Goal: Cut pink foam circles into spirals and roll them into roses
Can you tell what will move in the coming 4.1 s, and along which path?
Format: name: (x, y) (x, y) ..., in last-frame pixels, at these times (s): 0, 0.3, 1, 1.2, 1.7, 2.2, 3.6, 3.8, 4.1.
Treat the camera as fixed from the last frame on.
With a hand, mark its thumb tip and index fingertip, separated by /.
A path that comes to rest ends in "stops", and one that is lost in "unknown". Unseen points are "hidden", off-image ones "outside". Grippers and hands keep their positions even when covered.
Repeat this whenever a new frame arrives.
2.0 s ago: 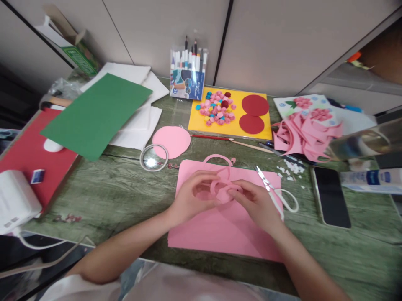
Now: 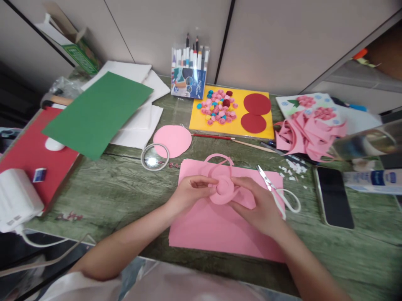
pink foam spiral: (222, 186) (224, 186) (225, 184) (223, 185) (221, 186) (223, 184) (225, 176) (223, 183) (224, 188)
left hand: (217, 191)/(217, 183) (213, 184)/(217, 181) (221, 197)/(217, 178) (221, 197)/(217, 188) (219, 195)/(219, 186) (217, 192)/(216, 186) (211, 182)/(212, 166) (214, 185)/(212, 168) (216, 190)/(213, 174)
right hand: (231, 199)/(229, 181) (237, 193)/(230, 190) (230, 192)/(233, 195) (229, 193)/(230, 194) (229, 192)/(229, 192) (231, 192)/(242, 164) (238, 181)/(237, 177) (237, 188)/(236, 189) (235, 192)/(233, 192)

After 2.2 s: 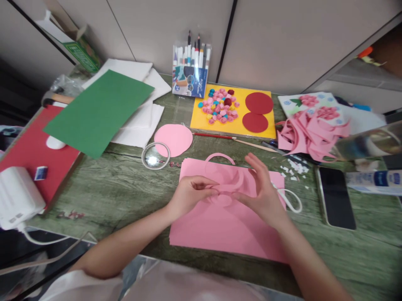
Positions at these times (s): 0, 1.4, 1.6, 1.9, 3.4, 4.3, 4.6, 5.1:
pink foam spiral: (224, 184) (226, 176) (224, 183) (225, 188) stops
roll of white tape: (156, 156) (156, 156) (156, 156) (156, 156) (156, 156) (159, 150) (218, 183) (211, 176)
left hand: (218, 192)/(217, 185) (212, 181)/(213, 166) (215, 185)/(213, 167) (217, 189)/(214, 173) (202, 185)/(207, 174) (167, 165)/(168, 159) (213, 198)/(220, 192) (218, 196)/(223, 187)
right hand: (233, 191)/(244, 163) (239, 181)/(238, 176) (238, 188)/(237, 188) (236, 191)/(234, 191) (253, 175)/(252, 165) (249, 198)/(230, 185) (242, 202)/(236, 181) (234, 199)/(226, 190)

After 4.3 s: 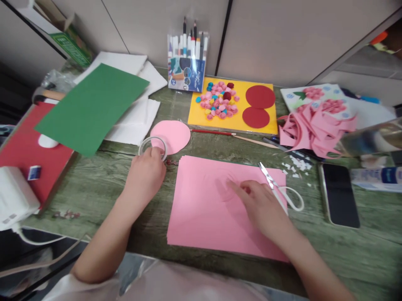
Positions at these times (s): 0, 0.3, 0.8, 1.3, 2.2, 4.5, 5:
roll of white tape: (153, 148) (214, 183) (207, 175) (206, 174) (205, 175) (165, 141) (165, 141)
small piece of white tape: hidden hidden hidden hidden hidden (224, 219) (227, 183)
left hand: (162, 163)/(164, 156) (210, 197)/(217, 191) (215, 195)/(220, 186) (214, 193)/(218, 184) (212, 193)/(219, 186) (209, 197)/(220, 191) (207, 194)/(215, 184)
right hand: (248, 196)/(228, 183) (241, 201)/(234, 180) (232, 198)/(223, 189) (231, 199)/(225, 182) (223, 195)/(222, 194) (231, 213)/(232, 223) (234, 185)/(230, 188)

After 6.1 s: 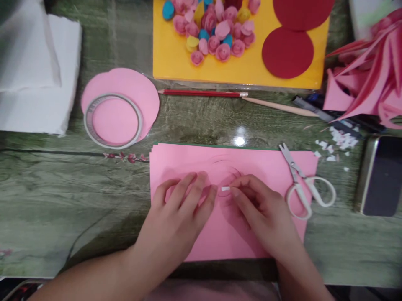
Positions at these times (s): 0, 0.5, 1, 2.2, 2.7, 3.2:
left hand: (199, 207)/(215, 189) (198, 207)/(214, 190) (197, 208)/(215, 189) (204, 208)/(219, 191) (208, 210)/(221, 190) (209, 214)/(220, 189)
right hand: (232, 191)/(231, 194) (229, 189)/(226, 191) (230, 189)/(227, 189) (236, 213)/(225, 189) (241, 203)/(225, 189) (242, 203)/(226, 190)

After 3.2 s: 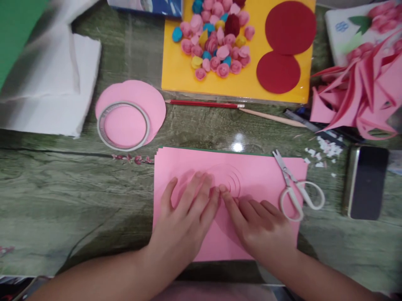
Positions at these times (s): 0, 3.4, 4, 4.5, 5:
small piece of white tape: hidden hidden hidden (217, 174) (219, 188)

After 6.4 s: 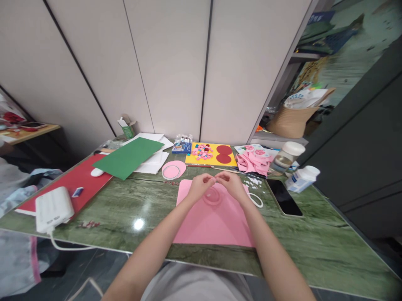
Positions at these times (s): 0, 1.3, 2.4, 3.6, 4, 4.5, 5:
left hand: (215, 180)/(214, 181) (199, 153)/(197, 150) (213, 178)/(214, 180) stops

